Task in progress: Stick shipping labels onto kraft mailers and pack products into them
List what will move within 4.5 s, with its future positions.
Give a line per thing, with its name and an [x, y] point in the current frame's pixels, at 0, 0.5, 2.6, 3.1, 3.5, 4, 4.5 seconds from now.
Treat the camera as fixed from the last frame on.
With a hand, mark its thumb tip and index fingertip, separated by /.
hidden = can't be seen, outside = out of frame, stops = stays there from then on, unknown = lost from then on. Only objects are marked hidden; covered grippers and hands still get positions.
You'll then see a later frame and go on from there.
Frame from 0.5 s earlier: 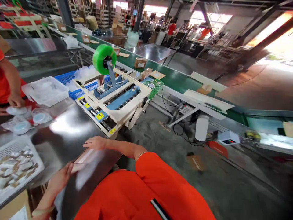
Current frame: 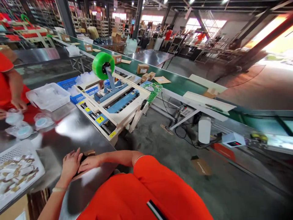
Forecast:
small kraft mailer box: [85, 163] [81, 163] hidden [69, 170] [67, 179] [71, 175] [69, 168]
plastic-bagged round white product: [43, 122] [43, 122] [76, 138] [71, 155] [67, 170] [73, 169] hidden
left hand: [80, 154]/[81, 150] [81, 171]/[83, 173] unknown
right hand: [79, 174]/[79, 175] [78, 166]/[80, 167] [69, 130]/[71, 132] unknown

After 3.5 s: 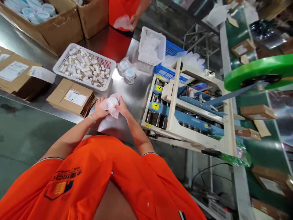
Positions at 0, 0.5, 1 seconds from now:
small kraft mailer box: [107, 109] [110, 110] [114, 105]
left hand: [111, 111]/[107, 99] [110, 110]/[107, 97] [114, 112]/[116, 108]
right hand: [109, 103]/[112, 96] [111, 112]/[108, 105] [103, 84]/[102, 85]

